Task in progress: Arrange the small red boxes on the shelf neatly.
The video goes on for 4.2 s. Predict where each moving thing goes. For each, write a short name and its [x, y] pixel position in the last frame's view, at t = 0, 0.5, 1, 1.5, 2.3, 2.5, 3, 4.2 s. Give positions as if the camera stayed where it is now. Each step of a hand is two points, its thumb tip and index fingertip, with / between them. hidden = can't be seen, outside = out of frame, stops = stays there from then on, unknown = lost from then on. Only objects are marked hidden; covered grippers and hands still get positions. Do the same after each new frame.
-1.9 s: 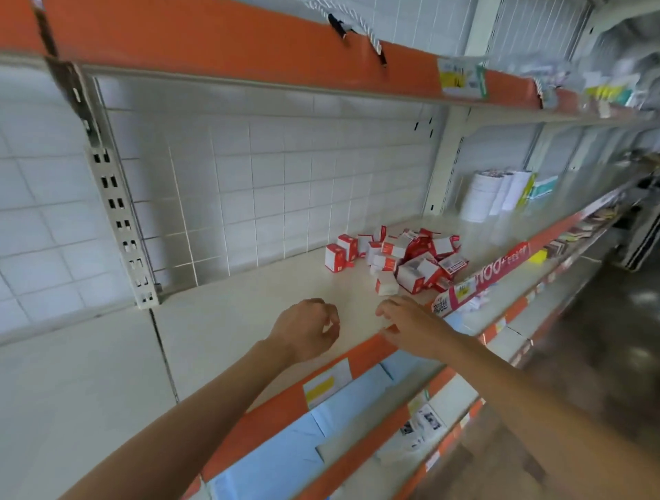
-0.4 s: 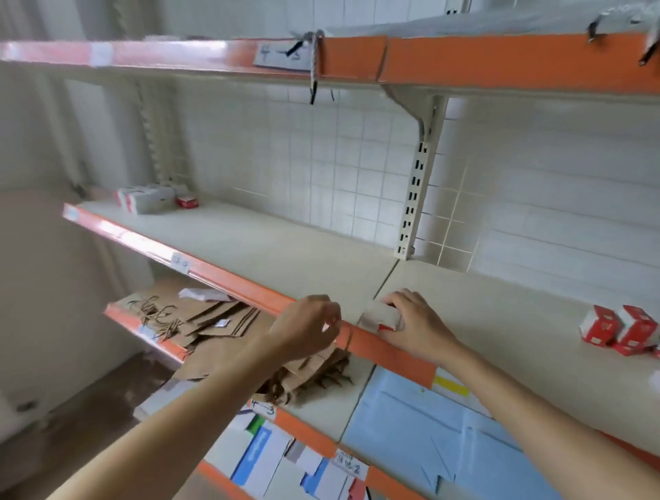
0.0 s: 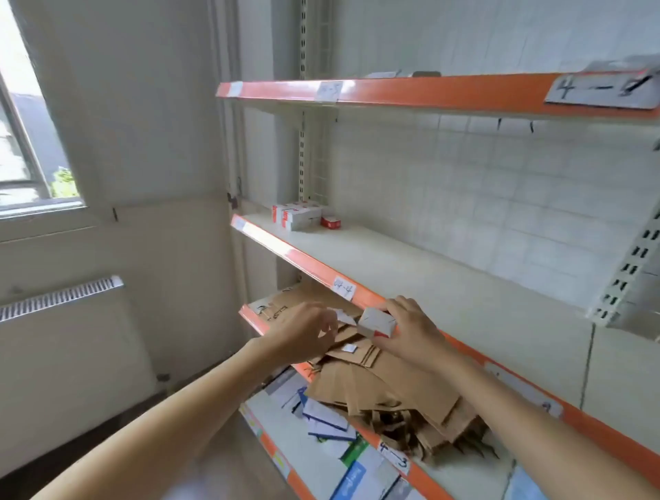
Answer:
small white box with red end: [376, 323] [265, 292] [324, 232] [330, 242] [331, 237] [330, 236] [329, 222] [308, 198]
left hand: [329, 323]/[330, 329] [231, 305]/[235, 310] [279, 237]/[280, 241] [326, 247]/[334, 234] [328, 226]/[328, 230] [324, 229]/[327, 232] [308, 214]/[310, 217] [314, 215]/[319, 216]
right hand: [367, 332]/[371, 307] [262, 299]/[264, 280] [323, 237]/[329, 227] [353, 242]/[349, 238] [358, 246]/[350, 238] [345, 242]/[339, 241] [325, 224]/[334, 220] [335, 225]/[342, 216]

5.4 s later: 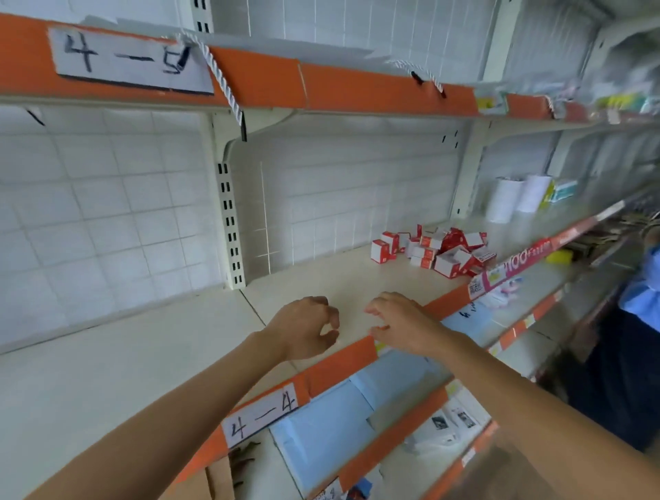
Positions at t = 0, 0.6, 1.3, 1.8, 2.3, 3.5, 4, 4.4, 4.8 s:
small red box with white label: [379, 250] [379, 250] [371, 260] [305, 290] outside outside outside outside outside
left hand: [339, 326]/[341, 320] [370, 276]/[371, 276] [361, 279]/[359, 282] [277, 339]/[275, 341] outside outside outside outside outside
right hand: [366, 324]/[361, 303] [389, 267]/[383, 254] [369, 267]/[364, 252] [302, 309]/[291, 290] outside outside outside outside outside

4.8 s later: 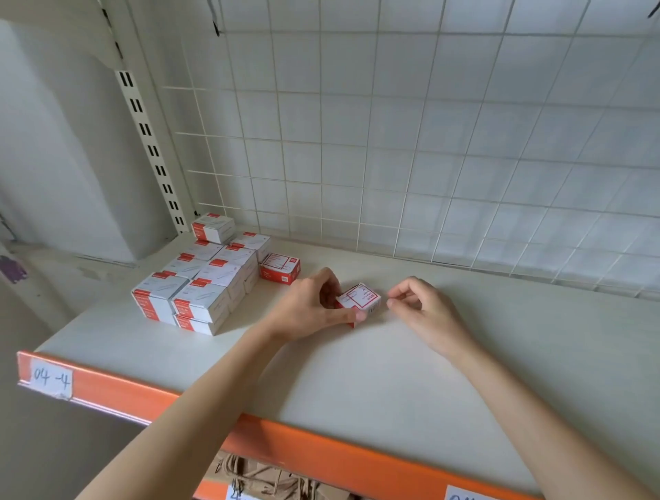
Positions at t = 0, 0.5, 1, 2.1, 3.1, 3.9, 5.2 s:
small red box with white label: [358, 302] [371, 302] [278, 285] [268, 281] stops
left hand: [364, 315]/[340, 295] [354, 328]/[356, 324] [225, 266]/[225, 274] [504, 390]/[498, 375] outside outside outside
right hand: [387, 300]/[387, 298] [354, 318]/[365, 291] [267, 296]/[272, 263] [554, 389]/[542, 365] outside outside outside

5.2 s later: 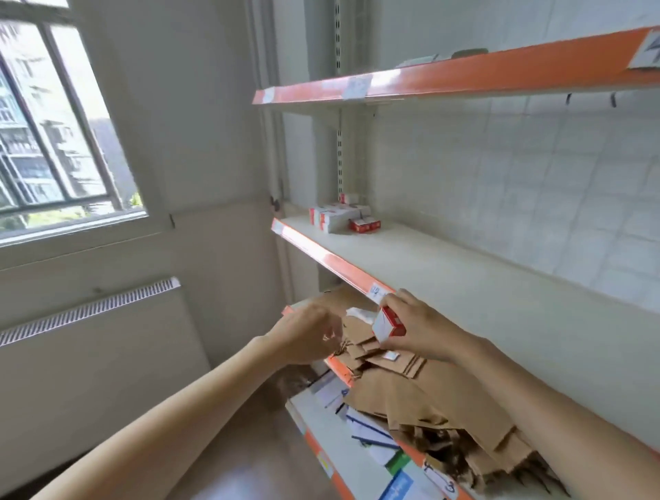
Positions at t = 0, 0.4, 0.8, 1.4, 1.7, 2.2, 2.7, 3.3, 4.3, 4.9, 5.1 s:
small red box with white label: [388, 324] [329, 285] [353, 238] [385, 249] [385, 249] [387, 245] [351, 228] stops
left hand: [340, 329]/[346, 332] [300, 298]/[301, 301] [316, 240]/[318, 243] [376, 252]/[388, 236] [375, 251]/[384, 239] [379, 247]/[388, 234] [339, 205]/[342, 207] [370, 222]/[371, 226] outside unknown
right hand: [380, 342]/[379, 311] [319, 297]/[321, 275] [339, 243]/[342, 227] [406, 243]/[405, 238] [414, 257]/[410, 252] [380, 242]/[393, 232] [345, 229]/[355, 221] [378, 239]/[386, 235] outside unknown

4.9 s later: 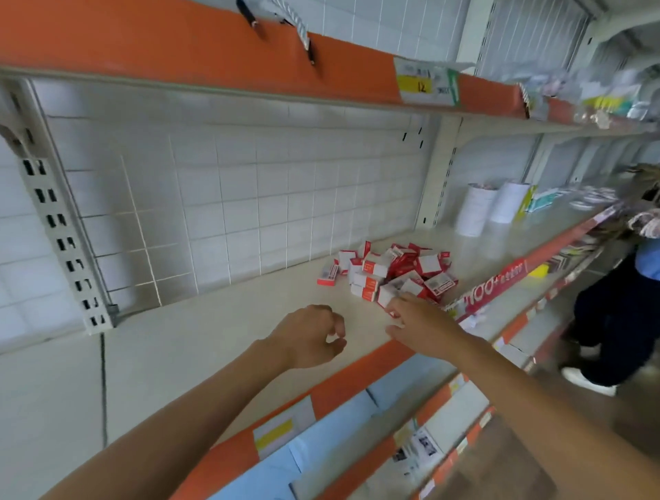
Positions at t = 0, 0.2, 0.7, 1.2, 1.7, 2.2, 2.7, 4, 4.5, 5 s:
small red box with white label: [390, 299] [392, 299] [353, 319] [83, 480] hidden hidden hidden hidden hidden hidden
left hand: [346, 333]/[347, 328] [355, 320]/[354, 316] [339, 349]/[333, 340] outside unknown
right hand: [384, 322]/[386, 305] [391, 296]/[394, 285] [361, 315]/[356, 302] [90, 483]/[67, 459] unknown

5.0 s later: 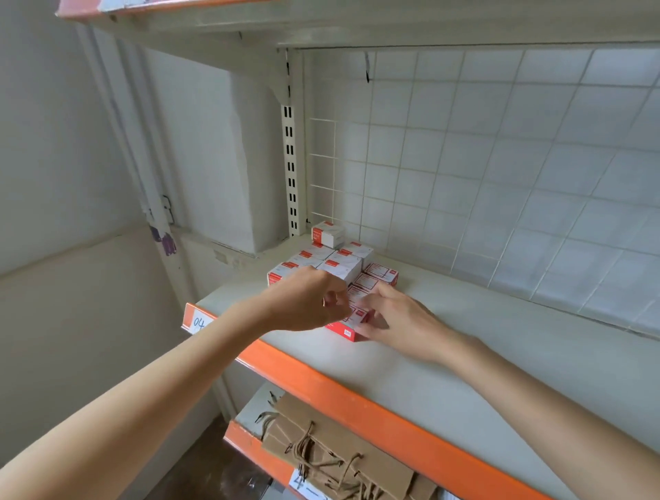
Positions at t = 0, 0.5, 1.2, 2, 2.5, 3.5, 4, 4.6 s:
small red box with white label: [349, 323] [338, 311] stops
left hand: [350, 302]/[346, 306] [489, 345]/[479, 345] unknown
right hand: [354, 322]/[354, 303] [512, 371]/[515, 350] unknown

